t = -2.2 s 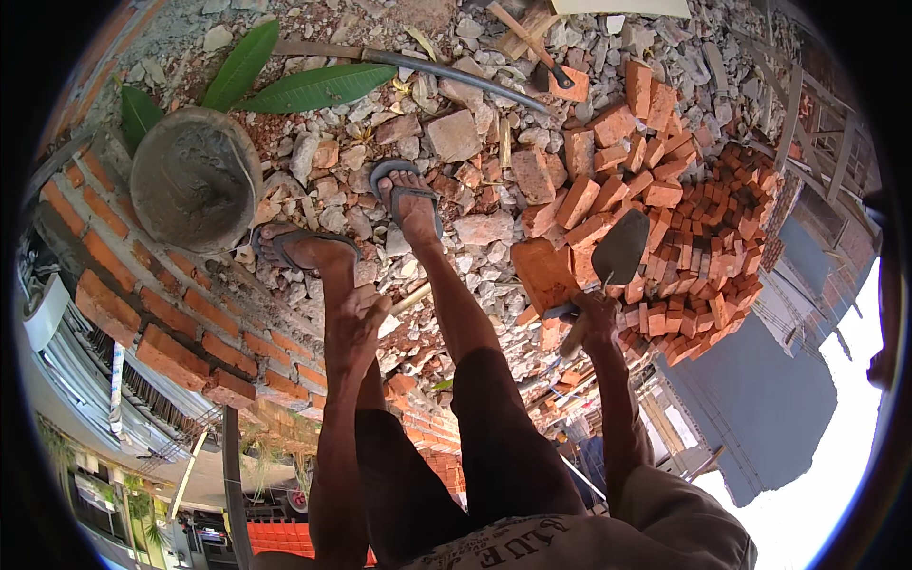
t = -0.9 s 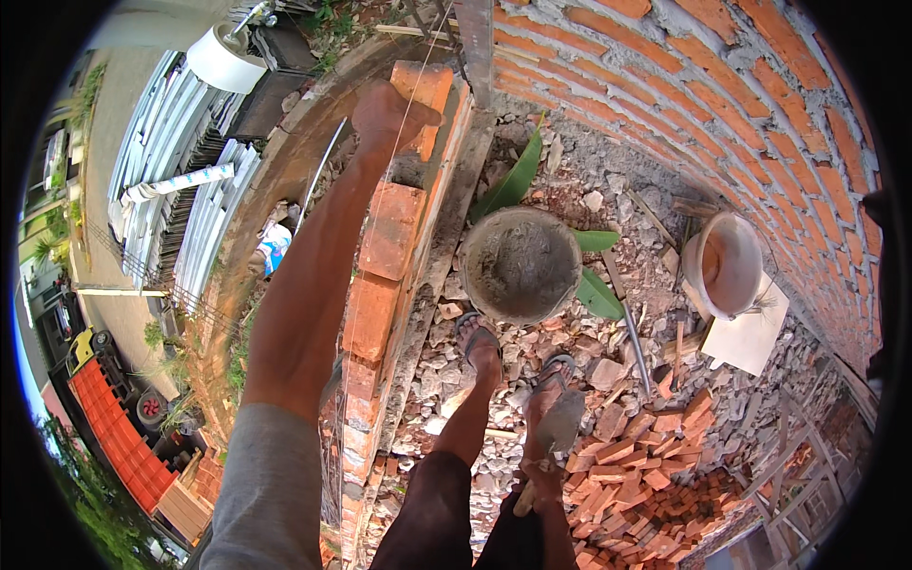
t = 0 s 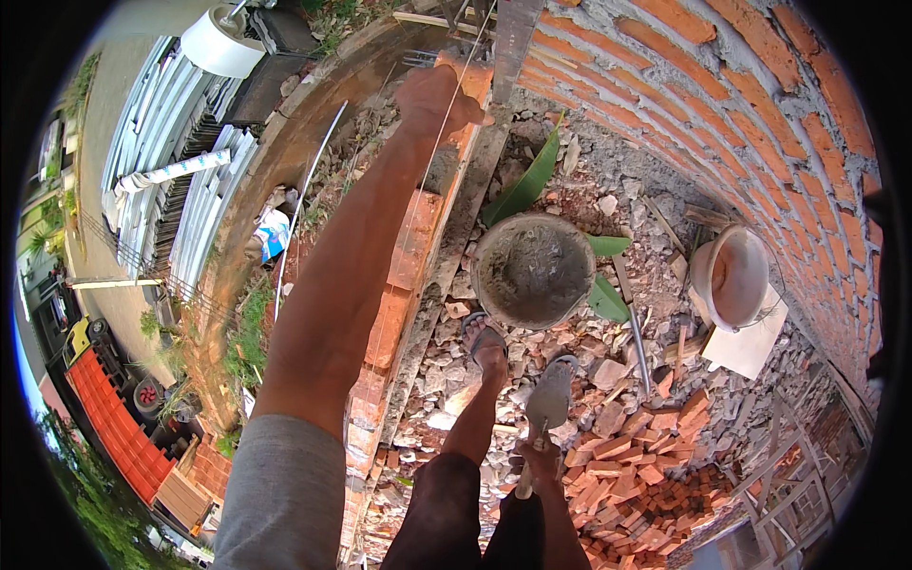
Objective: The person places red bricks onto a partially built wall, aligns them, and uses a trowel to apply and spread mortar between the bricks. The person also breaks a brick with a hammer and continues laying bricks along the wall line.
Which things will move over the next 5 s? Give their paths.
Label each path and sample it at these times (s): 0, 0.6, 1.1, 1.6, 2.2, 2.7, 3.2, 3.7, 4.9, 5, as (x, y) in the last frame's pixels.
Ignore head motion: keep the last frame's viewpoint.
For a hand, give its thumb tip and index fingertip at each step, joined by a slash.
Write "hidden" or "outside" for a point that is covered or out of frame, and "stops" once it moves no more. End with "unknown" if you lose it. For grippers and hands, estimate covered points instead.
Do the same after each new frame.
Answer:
steel trowel with wooden handle: (546, 410) (551, 252) (505, 104) (565, 206) (532, 361) (529, 390) (525, 410) (521, 409) (520, 217) (525, 204)
whole red brick: (463, 93) (459, 90) (462, 97) (455, 102) (455, 102) (458, 99) (440, 122) (453, 129) (444, 128) (445, 128)
left hand: (489, 119)/(443, 105) (461, 103)/(447, 96) (468, 107)/(441, 85) (450, 133)/(407, 92) (426, 226)/(370, 180) (455, 129)/(412, 109) (416, 144)/(398, 125) (437, 151)/(400, 148) (423, 150)/(415, 141) (422, 150)/(415, 143)
right hand: (519, 444)/(530, 431) (533, 327)/(556, 292) (519, 195)/(536, 161) (545, 290)/(574, 253) (517, 415)/(536, 394) (511, 438)/(530, 419) (508, 447)/(523, 435) (508, 446)/(520, 431) (494, 279)/(503, 263) (485, 283)/(509, 261)

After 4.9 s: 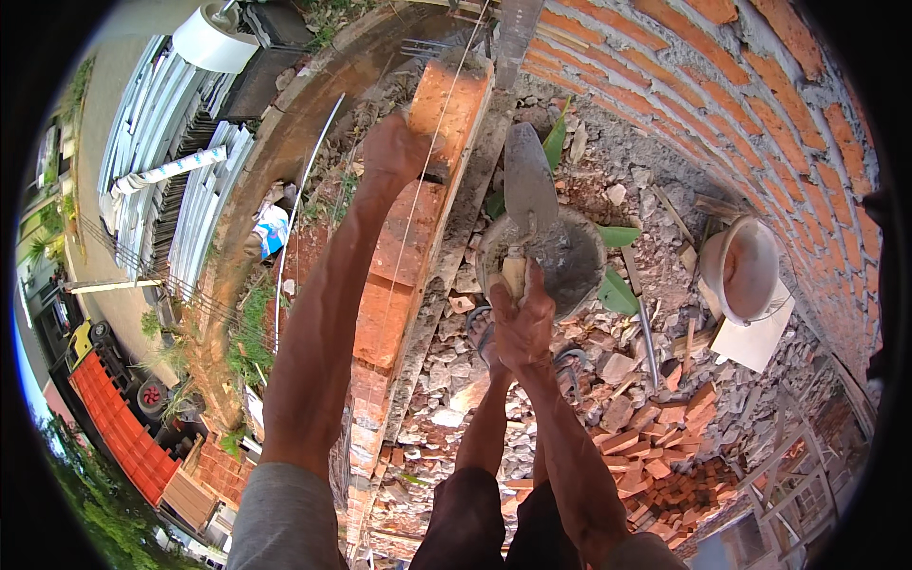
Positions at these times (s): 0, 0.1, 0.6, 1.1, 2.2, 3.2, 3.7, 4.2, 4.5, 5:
steel trowel with wooden handle: (529, 207) (534, 193) (467, 131) (474, 118) (593, 458) (658, 450) (646, 411) (651, 392) (654, 392) (622, 338)
broken red brick piece: hidden hidden hidden hidden hidden (650, 470) (632, 371) (624, 372) (624, 385) (630, 296)
left hand: (424, 138)/(415, 129) (423, 139)/(415, 131) (424, 135)/(408, 132) (427, 135)/(412, 131) (538, 353)/(531, 322) (543, 422)/(530, 400) (550, 425)/(537, 404) (563, 421)/(549, 406) (613, 382)/(601, 381) (629, 303)/(627, 281)
right hand: (502, 273)/(511, 255) (492, 278)/(517, 254) (494, 256)/(510, 202) (507, 234)/(519, 176) (566, 472)/(573, 471) (636, 469)/(638, 470) (622, 420)/(616, 419) (628, 374)/(626, 373) (634, 397)/(628, 388) (607, 370)/(616, 362)

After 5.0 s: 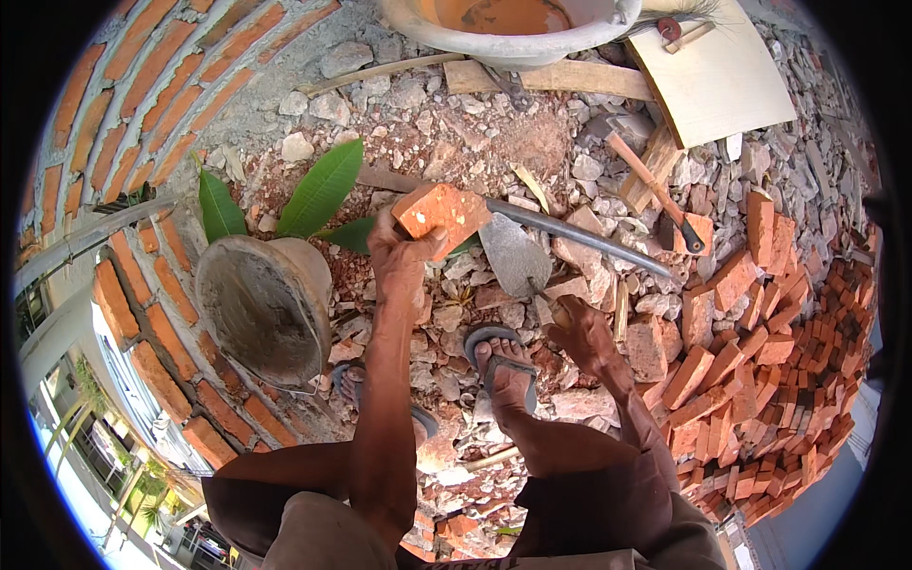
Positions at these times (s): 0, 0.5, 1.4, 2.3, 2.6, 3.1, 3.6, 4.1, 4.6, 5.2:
broken red brick piece: (442, 217) (439, 153) (408, 186) (419, 182) (411, 180) (412, 178) (416, 178) (417, 174) (403, 176) (376, 172)
claw hammer with wooden handle: (644, 178) (641, 165) (603, 168) (493, 164) (477, 185) (477, 177) (469, 170) (468, 176) (489, 167) (470, 167)
left hand: (443, 229)/(421, 204) (436, 171)/(385, 145) (426, 211)/(375, 186) (425, 208)/(383, 181) (423, 201)/(379, 174) (423, 197)/(377, 168) (427, 204)/(380, 169) (428, 203)/(382, 169) (399, 178)/(404, 191) (405, 188)/(348, 175)
right hand: (554, 324)/(564, 299) (656, 200)/(660, 168) (563, 258)/(573, 233) (524, 235)/(534, 229) (516, 231)/(527, 222) (511, 219)/(520, 216) (497, 222)/(509, 215) (489, 226)/(505, 220) (504, 244)/(521, 240) (483, 234)/(496, 227)

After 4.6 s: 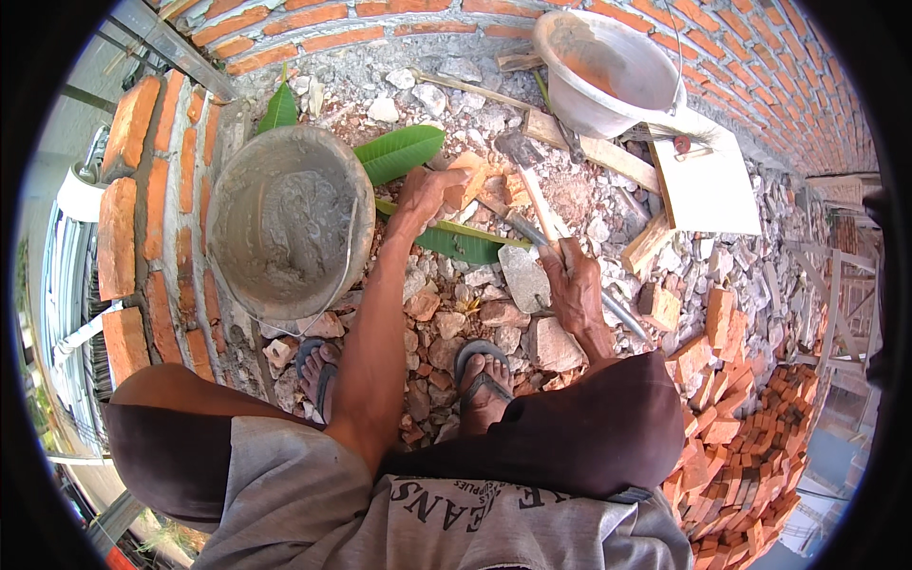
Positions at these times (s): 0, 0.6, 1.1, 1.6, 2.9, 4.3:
broken red brick piece: (465, 177) (436, 168) (458, 186) (459, 185) (450, 187) (156, 59)
claw hammer with wooden handle: (536, 197) (514, 196) (510, 212) (509, 209) (560, 183) (563, 218)
left hand: (465, 175)/(454, 193) (454, 192)/(409, 161) (461, 208)/(435, 167) (460, 207)/(435, 159) (451, 213)/(434, 163) (166, 54)/(155, 58)
right hand: (542, 251)/(553, 255) (522, 242)/(528, 244) (526, 251)/(538, 252) (523, 245)/(535, 244) (541, 234)/(551, 238) (573, 318)/(586, 297)

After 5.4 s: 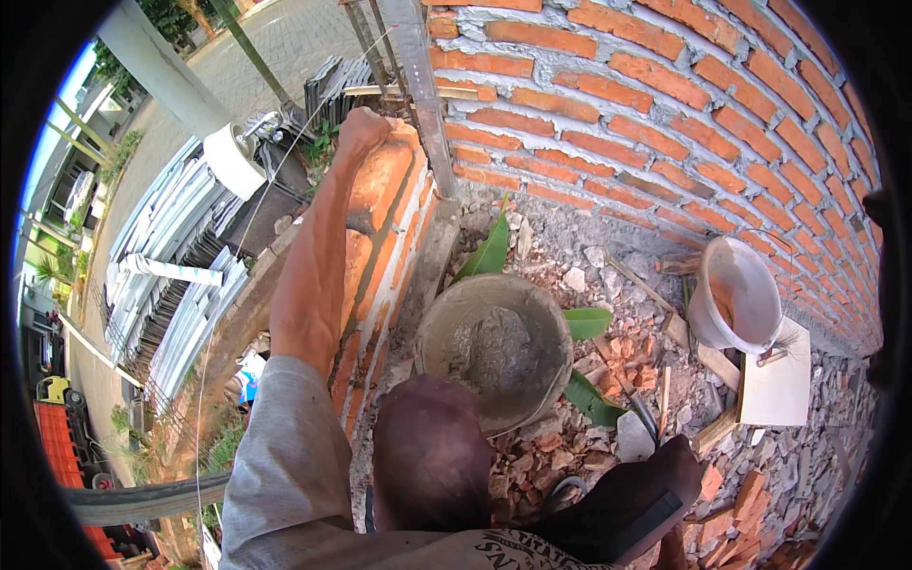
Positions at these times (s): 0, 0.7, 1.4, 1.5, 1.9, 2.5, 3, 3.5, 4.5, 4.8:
steel trowel with wooden handle: (636, 443) (553, 192) (421, 102) (415, 95) (425, 112) (502, 320) (500, 373) (480, 261) (424, 127) (425, 124)
left hand: (390, 125)/(378, 130) (383, 123)/(382, 124) (384, 123)/(382, 126) (383, 124)/(381, 127) (381, 124)/(378, 129) (373, 119)/(369, 126) (372, 113)/(368, 121) (333, 166)/(331, 168) (419, 425)/(406, 400) (421, 422)/(408, 398)
right hand: (663, 440)/(674, 421) (599, 267)/(605, 233) (463, 150)/(462, 141) (458, 151)/(457, 143) (468, 156)/(466, 145) (550, 340)/(551, 346) (536, 376)/(553, 373) (529, 294)/(535, 271) (480, 163)/(476, 140) (485, 162)/(480, 143)

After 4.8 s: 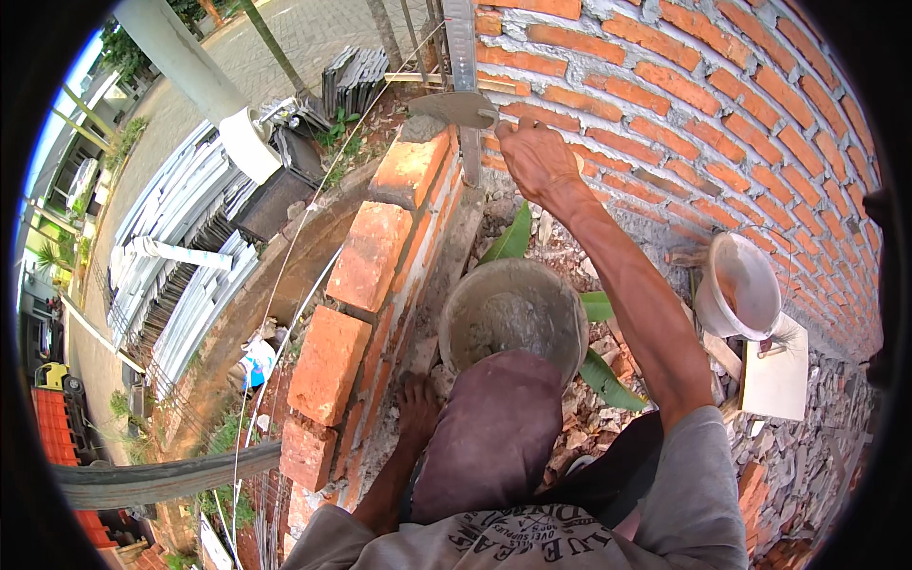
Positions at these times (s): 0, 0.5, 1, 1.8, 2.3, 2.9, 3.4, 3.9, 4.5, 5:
steel trowel with wooden handle: (467, 111) (464, 106) (458, 103) (464, 105) (440, 138) (416, 184) (417, 170) (408, 174) (428, 203) (423, 168)
right hand: (520, 150)/(516, 133) (514, 149)/(513, 130) (509, 149)/(508, 131) (506, 149)/(505, 134) (498, 193)/(495, 173) (485, 249)/(479, 218) (479, 220)/(466, 189) (475, 219)/(468, 194) (490, 251)/(481, 223) (484, 231)/(475, 198)

